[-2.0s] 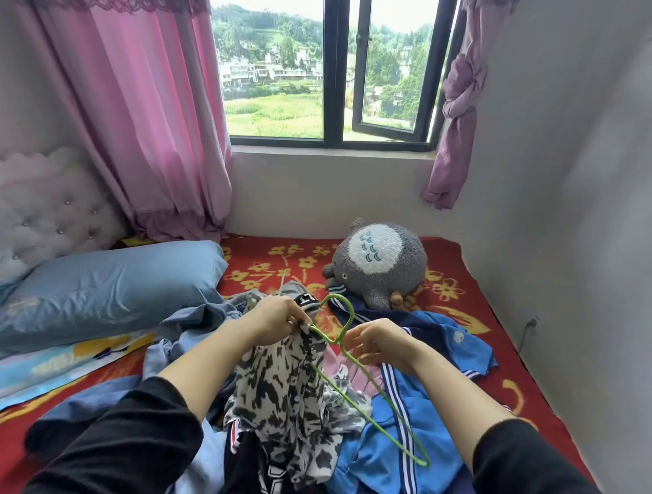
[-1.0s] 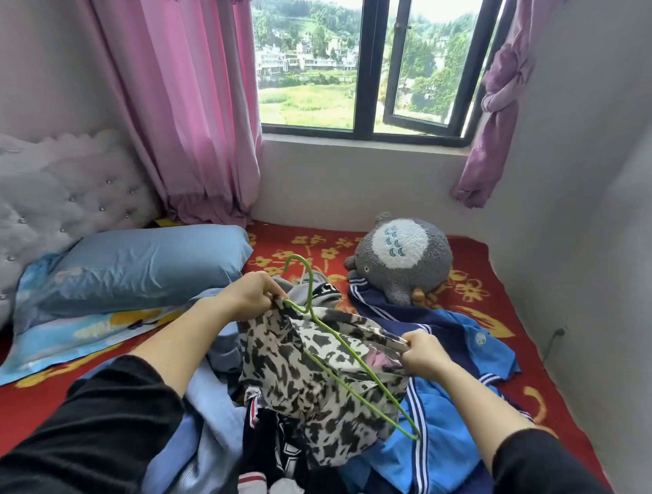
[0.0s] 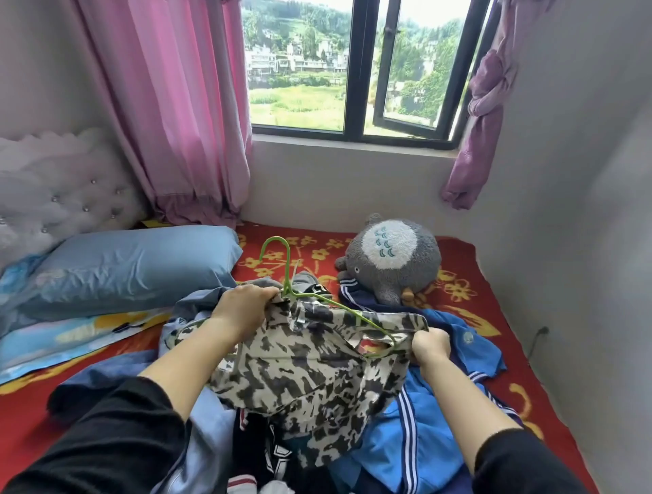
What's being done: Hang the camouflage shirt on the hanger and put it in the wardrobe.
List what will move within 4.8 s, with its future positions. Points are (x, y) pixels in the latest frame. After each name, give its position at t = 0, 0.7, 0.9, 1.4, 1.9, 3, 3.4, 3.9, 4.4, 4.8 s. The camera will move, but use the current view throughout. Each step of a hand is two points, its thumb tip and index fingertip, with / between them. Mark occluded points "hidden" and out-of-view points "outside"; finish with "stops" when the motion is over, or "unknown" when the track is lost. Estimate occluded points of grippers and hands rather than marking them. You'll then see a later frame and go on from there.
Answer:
camouflage shirt: (311, 372) (295, 360) (295, 347) (255, 315) (174, 395) hidden hidden hidden hidden hidden
green hanger: (291, 296) (287, 277) (285, 258) (251, 207) (127, 253) hidden hidden hidden hidden hidden
left hand: (262, 298)/(282, 284) (261, 291)/(276, 277) (265, 268)/(279, 257) (220, 222)/(224, 212) outside unknown
right hand: (419, 338)/(412, 336) (337, 332)/(330, 326) (358, 315)/(341, 314) (310, 209)/(316, 226) (212, 240)/(227, 258) unknown

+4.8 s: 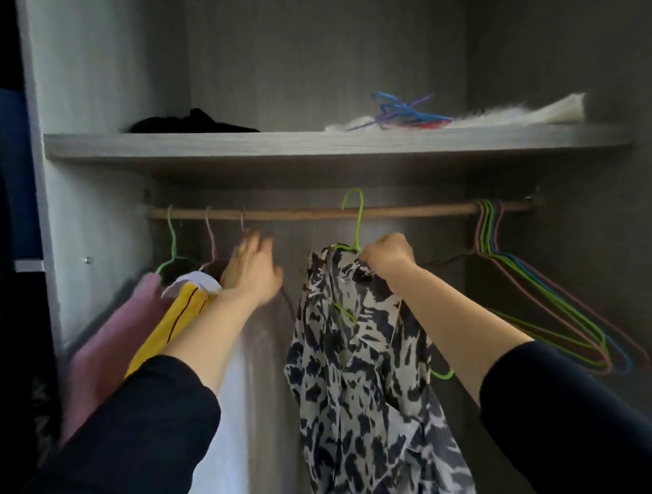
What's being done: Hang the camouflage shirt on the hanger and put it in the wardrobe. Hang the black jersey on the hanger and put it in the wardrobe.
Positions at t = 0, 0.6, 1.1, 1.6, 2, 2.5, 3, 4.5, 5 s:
camouflage shirt: (362, 377) (286, 334) (289, 298) (289, 298) (289, 298) (289, 298) (289, 298) hidden hidden
green hanger: (357, 251) (286, 254) (281, 259) (281, 259) (281, 259) (281, 259) (281, 259) hidden hidden
pink hanger: (479, 255) (479, 255) (479, 255) (479, 255) (476, 252) (451, 231) (458, 319) hidden hidden
left hand: (276, 263)/(266, 231) (246, 239)/(248, 205) (301, 237)/(287, 203) (383, 237)/(374, 203) (384, 238)/(375, 204) (383, 236)/(376, 202) (390, 282)/(378, 249) unknown
right hand: (366, 253)/(369, 257) (290, 263)/(294, 261) (338, 262)/(339, 266) (474, 264)/(474, 248) (488, 260)/(487, 243) (446, 231)/(453, 240) (453, 320)/(459, 333) unknown

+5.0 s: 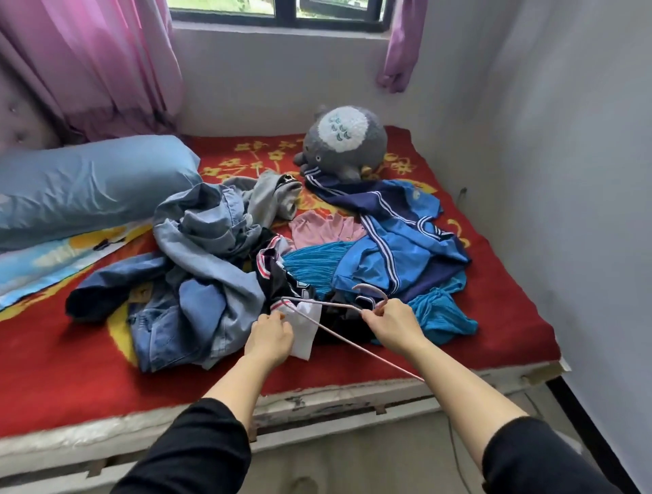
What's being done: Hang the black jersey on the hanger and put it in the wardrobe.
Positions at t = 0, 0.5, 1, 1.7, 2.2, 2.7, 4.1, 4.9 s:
pink hanger: (362, 311) (351, 247) (335, 245) (327, 200) (335, 163) (355, 140) (342, 146) (319, 161)
black jersey: (295, 295) (295, 295) (289, 296) (287, 251) (294, 207) (304, 200) (293, 220) (295, 224)
left hand: (283, 322)/(279, 317) (271, 278)/(269, 278) (263, 273)/(265, 284) (282, 197)/(284, 208) (261, 122)/(266, 131) (259, 136)/(257, 146) (294, 152)/(274, 155) (294, 151)/(300, 158)
right hand: (366, 312)/(381, 330) (352, 247)/(360, 256) (335, 246)/(344, 251) (318, 210)/(327, 203) (331, 170)/(334, 175) (348, 157)/(358, 154) (343, 143)/(349, 156) (329, 169)/(322, 160)

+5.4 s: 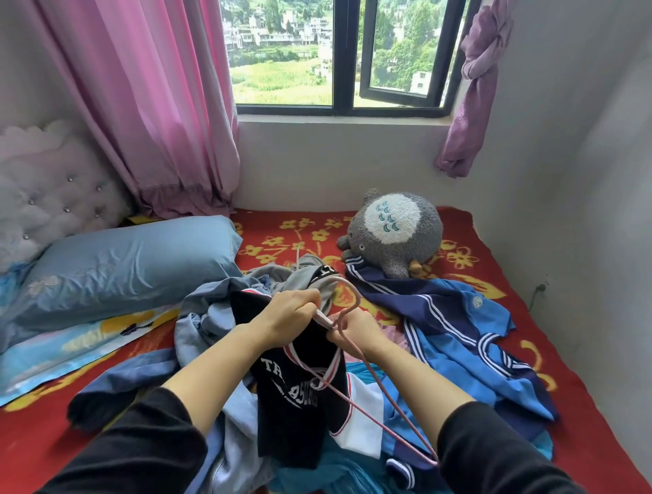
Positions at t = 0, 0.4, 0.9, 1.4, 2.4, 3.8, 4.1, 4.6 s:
pink hanger: (339, 328) (308, 315) (294, 301) (271, 288) (268, 229) (226, 246) outside hidden
black jersey: (301, 392) (301, 381) (306, 383) (303, 382) (288, 352) (270, 401) outside hidden
left hand: (310, 305)/(309, 313) (301, 315)/(275, 319) (302, 296)/(272, 312) (280, 283)/(273, 297) (278, 226)/(278, 242) (133, 374)/(134, 360) outside unknown
right hand: (330, 333)/(335, 342) (414, 342)/(412, 336) (404, 341)/(400, 348) (418, 338)/(414, 338) (324, 246)/(323, 256) (258, 235)/(252, 233) outside unknown

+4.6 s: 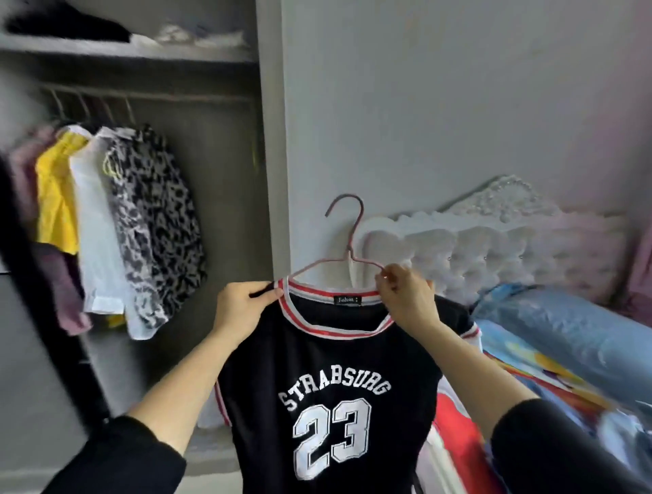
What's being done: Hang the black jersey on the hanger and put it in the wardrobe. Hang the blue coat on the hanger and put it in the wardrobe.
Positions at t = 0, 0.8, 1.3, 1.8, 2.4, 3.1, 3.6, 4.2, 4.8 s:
pink hanger: (349, 259) (211, 215) (187, 166) (167, 114) (163, 122) (163, 132) stops
black jersey: (336, 407) (219, 296) (195, 228) (170, 178) (158, 182) (152, 145) stops
green hanger: hidden (252, 127) (252, 127) (252, 127) (252, 127) (250, 126) (250, 127) (235, 149) (254, 212)
left hand: (283, 289)/(282, 282) (178, 243)/(179, 230) (161, 170)/(161, 156) (134, 108)/(129, 87) (132, 105)/(125, 83) (200, 110)/(194, 86) (202, 115)/(195, 88) (205, 119)/(194, 90) (230, 190)/(233, 180)
right hand: (380, 276)/(380, 283) (200, 211)/(206, 216) (180, 162)/(187, 166) (161, 111)/(166, 113) (157, 120)/(159, 126) (232, 123)/(238, 121) (241, 127)/(245, 125) (224, 145)/(224, 150) (236, 204)/(235, 212)

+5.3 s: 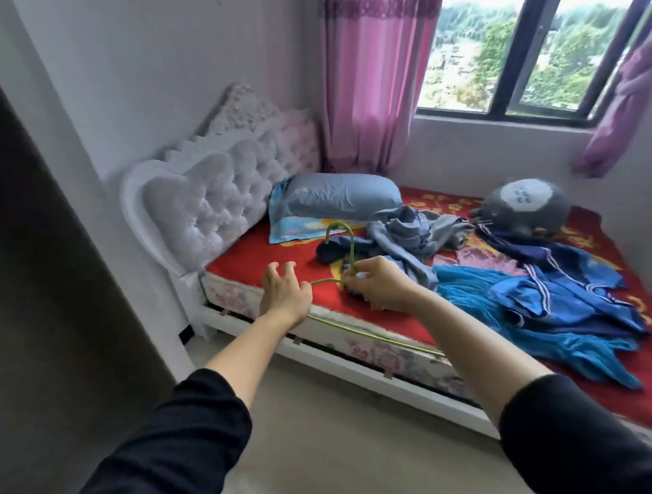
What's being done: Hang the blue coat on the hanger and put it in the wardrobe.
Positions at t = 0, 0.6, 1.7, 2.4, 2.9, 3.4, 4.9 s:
green hanger: (348, 282) (500, 274) (625, 308) (626, 307) (603, 291) (642, 314) (553, 243)
blue coat with striped trim: (555, 285) (555, 285) (575, 274) (578, 266) (548, 267) (533, 277) (567, 237)
left hand: (300, 278)/(291, 261) (446, 267)/(439, 261) (562, 304)/(550, 301) (563, 287)/(557, 287) (489, 264)/(478, 257) (587, 313)/(593, 312) (568, 219)/(556, 222)
right hand: (343, 276)/(351, 287) (499, 270)/(499, 279) (626, 302)/(628, 308) (629, 304)/(626, 309) (606, 288)/(603, 294) (646, 312)/(640, 319) (558, 247)/(555, 242)

